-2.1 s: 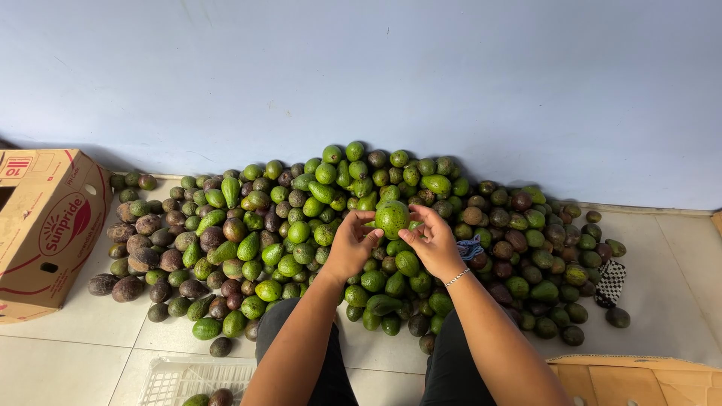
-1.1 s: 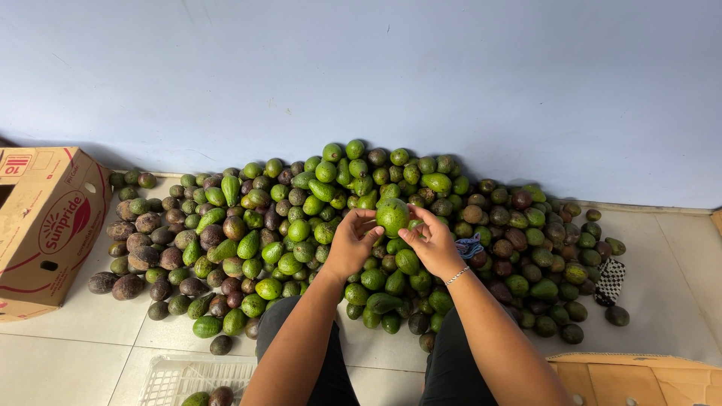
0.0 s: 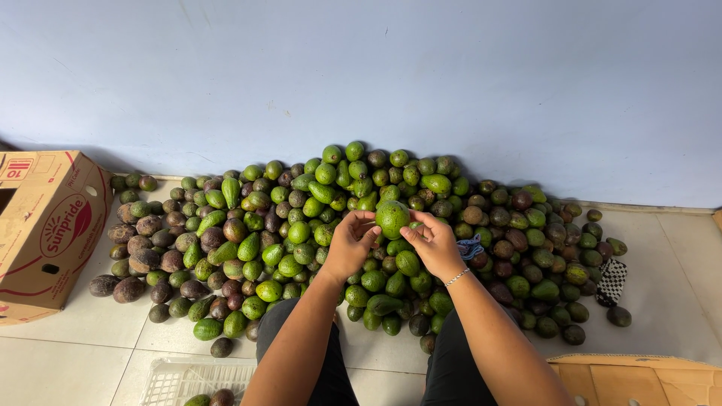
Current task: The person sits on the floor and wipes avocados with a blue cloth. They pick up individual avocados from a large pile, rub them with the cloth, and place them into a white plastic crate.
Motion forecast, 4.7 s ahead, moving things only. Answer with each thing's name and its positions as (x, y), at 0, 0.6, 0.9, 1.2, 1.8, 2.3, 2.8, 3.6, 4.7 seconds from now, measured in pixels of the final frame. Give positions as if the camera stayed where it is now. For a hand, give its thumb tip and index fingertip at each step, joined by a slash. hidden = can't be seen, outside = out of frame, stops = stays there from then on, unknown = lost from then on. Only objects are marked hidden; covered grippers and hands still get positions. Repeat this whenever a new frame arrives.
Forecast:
left hand: (379, 227)/(375, 218) (387, 235)/(376, 215) (385, 232)/(376, 219) (378, 227)/(373, 219) (391, 236)/(381, 215) (379, 229)/(371, 212) (388, 236)/(377, 216) stops

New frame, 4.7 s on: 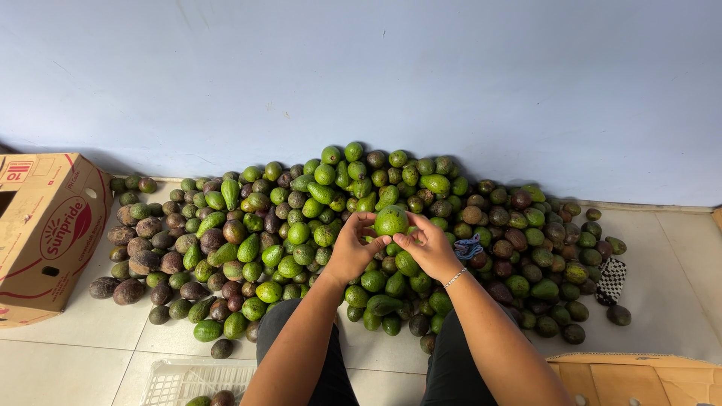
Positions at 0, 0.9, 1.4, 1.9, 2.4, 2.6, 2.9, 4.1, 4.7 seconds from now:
right hand: (393, 235)/(398, 211) (408, 225)/(400, 217) (397, 232)/(401, 213) (402, 228)/(404, 210) (396, 235)/(403, 208) (398, 231)/(402, 210) (395, 239)/(403, 211) stops

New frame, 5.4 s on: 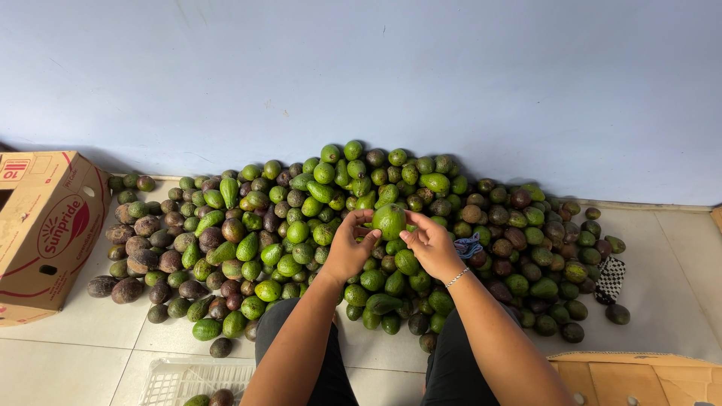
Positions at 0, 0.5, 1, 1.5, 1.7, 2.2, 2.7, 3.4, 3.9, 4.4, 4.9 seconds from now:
left hand: (377, 229)/(371, 213) (392, 237)/(380, 218) (376, 228)/(373, 215) (388, 238)/(378, 215) (389, 238)/(379, 217) (389, 239)/(378, 214) (386, 235)/(381, 211) stops
right hand: (399, 230)/(400, 209) (393, 238)/(402, 208) (397, 234)/(401, 209) (393, 241)/(402, 209) (394, 239)/(403, 209) (389, 242)/(399, 210) (399, 234)/(407, 207) stops

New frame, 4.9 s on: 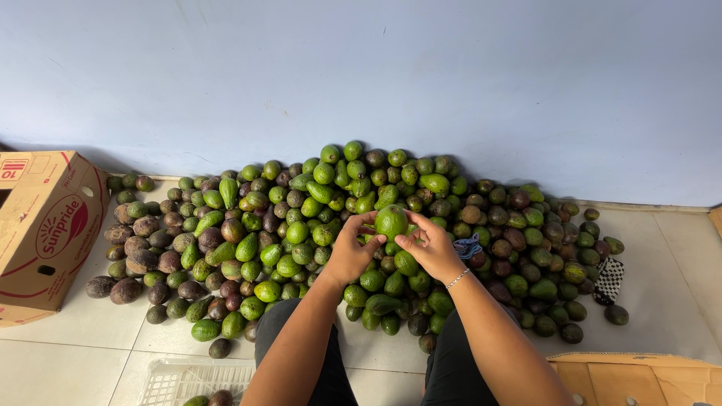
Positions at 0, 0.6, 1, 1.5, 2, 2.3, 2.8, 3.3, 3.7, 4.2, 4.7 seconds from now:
round green avocado: (390, 222) (393, 222) (399, 228) (476, 225) outside outside outside hidden hidden hidden hidden
left hand: (384, 233)/(376, 213) (388, 232)/(381, 217) (391, 234)/(383, 219) (379, 230)/(375, 221) (385, 247)/(383, 227) (381, 249)/(380, 228) (378, 250)/(373, 229) (373, 260)/(374, 233) (383, 264)/(381, 244) (385, 272)/(386, 255) (388, 222)/(382, 215)
right hand: (396, 237)/(402, 211) (398, 236)/(400, 213) (395, 243)/(401, 217) (479, 227)/(474, 221) outside outside outside (580, 372)/(596, 365) (463, 222)/(472, 212) (422, 220)/(427, 216) (416, 221)/(420, 219)

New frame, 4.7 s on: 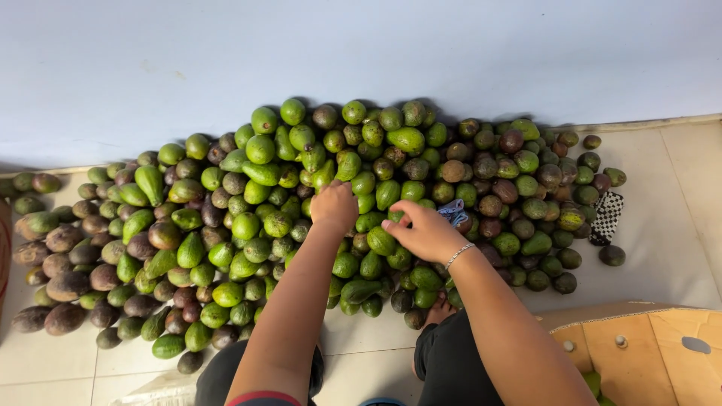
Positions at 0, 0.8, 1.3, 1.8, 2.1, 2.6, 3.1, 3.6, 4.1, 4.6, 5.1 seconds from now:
long pear-shaped green avocado: (347, 166) (344, 171) (333, 163) (302, 217) (290, 214) (319, 226) (333, 227) (324, 231) (334, 253) (320, 275) (326, 268)
blue cloth: (452, 213) (452, 213) (452, 213) (452, 213) (452, 213) (451, 216) (454, 217) (451, 214) (387, 212) (367, 241) (375, 234)
left hand: (356, 200)/(348, 190) (351, 178)/(337, 166) (316, 173)/(314, 184) (292, 231)/(294, 217) (282, 233)/(288, 233) (308, 256)/(311, 215) (328, 252)/(327, 216) (333, 257)/(331, 217) (357, 267)/(358, 237) (333, 285)/(352, 252) (343, 277)/(357, 246)
right hand: (386, 224)/(392, 212) (383, 232)/(389, 219) (389, 228)/(394, 219) (414, 209)/(423, 198) (433, 205)/(441, 191) (449, 220)/(462, 203) (448, 219)/(457, 223) (451, 217)/(457, 212) (387, 225)/(392, 218) (371, 241)/(357, 229) (385, 242)/(368, 237)

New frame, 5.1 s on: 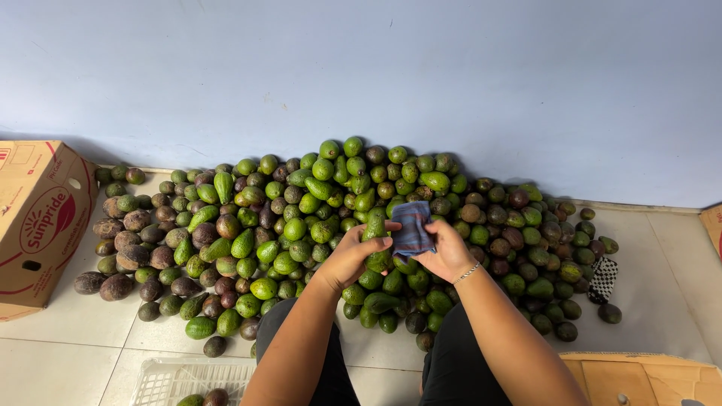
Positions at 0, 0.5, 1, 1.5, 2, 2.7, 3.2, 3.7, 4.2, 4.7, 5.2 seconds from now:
long pear-shaped green avocado: (377, 239) (384, 229) (402, 230) (397, 227) (412, 240) (402, 228) (392, 221) (400, 226) (394, 200) (395, 214) (393, 211)
blue cloth: (412, 228) (419, 224) (417, 228) (416, 231) (418, 222) (416, 234) (411, 231) (414, 228) (414, 211) (410, 221) (412, 222)
left hand: (393, 239)/(401, 227) (395, 233)/(394, 213) (411, 243)/(395, 216) (408, 242)/(390, 220) (416, 255)/(405, 220) (406, 241)/(393, 220) (399, 236)/(384, 215) (398, 240)/(390, 214) (392, 209)/(387, 186) (402, 221)/(382, 199) (398, 218)/(382, 206)
right hand: (423, 227)/(410, 222) (410, 213)/(411, 211) (435, 214)/(409, 209) (416, 220)/(408, 201) (432, 214)/(408, 212) (427, 220)/(410, 201) (424, 215)/(406, 199) (427, 211)/(409, 197) (425, 191)/(407, 175) (417, 199)/(401, 185) (427, 205)/(406, 194)

